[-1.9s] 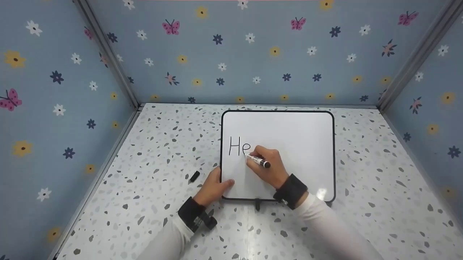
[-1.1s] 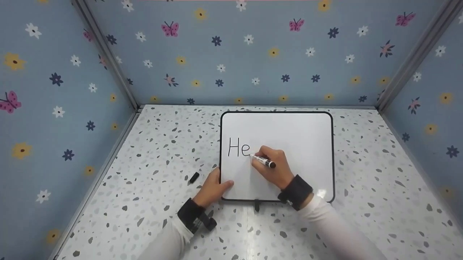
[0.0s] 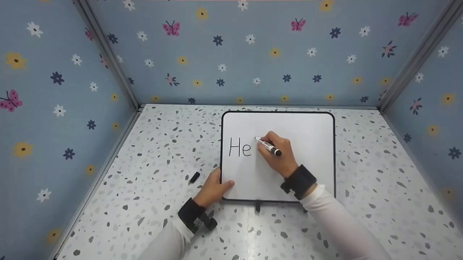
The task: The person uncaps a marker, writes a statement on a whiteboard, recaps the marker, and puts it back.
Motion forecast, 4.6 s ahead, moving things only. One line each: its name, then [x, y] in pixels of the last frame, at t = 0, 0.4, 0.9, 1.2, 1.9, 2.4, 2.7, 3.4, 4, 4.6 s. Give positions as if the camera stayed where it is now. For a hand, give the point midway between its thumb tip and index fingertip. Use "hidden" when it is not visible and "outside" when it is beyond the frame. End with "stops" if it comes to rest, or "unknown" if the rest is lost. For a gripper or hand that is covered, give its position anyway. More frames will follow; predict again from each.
black and white marker: [269, 147] [268, 148] [268, 153] [268, 157] [270, 161] [271, 159] [274, 157] [276, 147] [276, 149] [275, 154]
right hand: [257, 141] [256, 142] [256, 147] [257, 152] [259, 157] [261, 156] [263, 153] [265, 142] [264, 144] [264, 149]

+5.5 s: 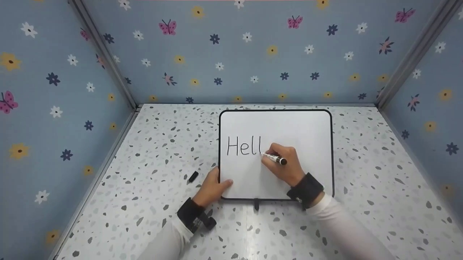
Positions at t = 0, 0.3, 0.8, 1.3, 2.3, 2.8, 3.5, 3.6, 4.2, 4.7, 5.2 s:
black and white marker: [274, 157] [276, 157] [278, 157] [282, 153] [280, 157] [282, 159] [286, 158] [287, 158] [286, 155] stops
right hand: [264, 154] [266, 154] [268, 153] [271, 147] [269, 151] [271, 155] [275, 154] [276, 153] [275, 149] [272, 148] [269, 148]

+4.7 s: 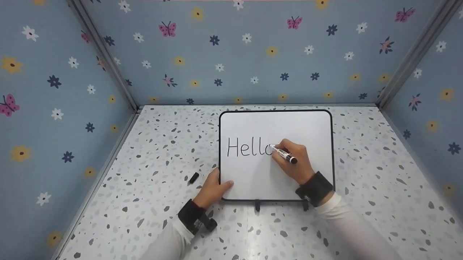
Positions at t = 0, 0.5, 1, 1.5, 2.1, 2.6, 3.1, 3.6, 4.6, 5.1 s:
black and white marker: [284, 154] [283, 155] [288, 155] [298, 155] [301, 154] [300, 154] [301, 159] [302, 160] [305, 156] [306, 160]
right hand: [272, 149] [270, 149] [275, 148] [286, 147] [288, 147] [288, 148] [289, 153] [290, 155] [293, 150] [294, 156]

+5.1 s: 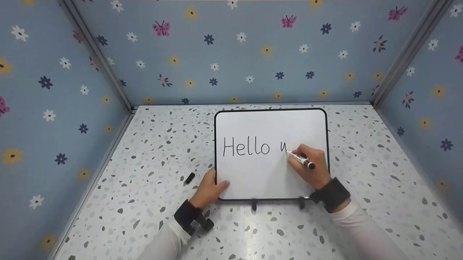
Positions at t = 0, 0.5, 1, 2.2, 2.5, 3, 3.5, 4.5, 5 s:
black and white marker: [302, 159] [303, 155] [303, 152] [306, 156] [307, 158] [309, 158] [312, 154] [308, 153] [314, 152]
right hand: [290, 154] [291, 150] [291, 146] [294, 150] [295, 152] [298, 153] [299, 149] [294, 146] [301, 145]

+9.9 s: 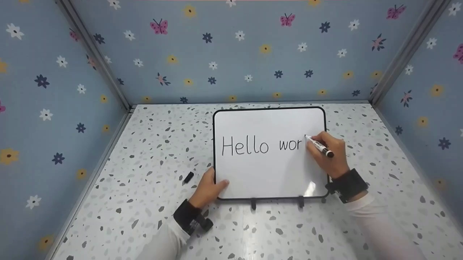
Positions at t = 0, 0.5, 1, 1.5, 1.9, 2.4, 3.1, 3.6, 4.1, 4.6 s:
black and white marker: [320, 146] [319, 150] [320, 155] [321, 157] [322, 156] [325, 156] [329, 151] [327, 150] [325, 154] [328, 156]
right hand: [306, 139] [305, 143] [306, 149] [309, 152] [309, 151] [312, 150] [316, 144] [313, 144] [309, 147] [314, 150]

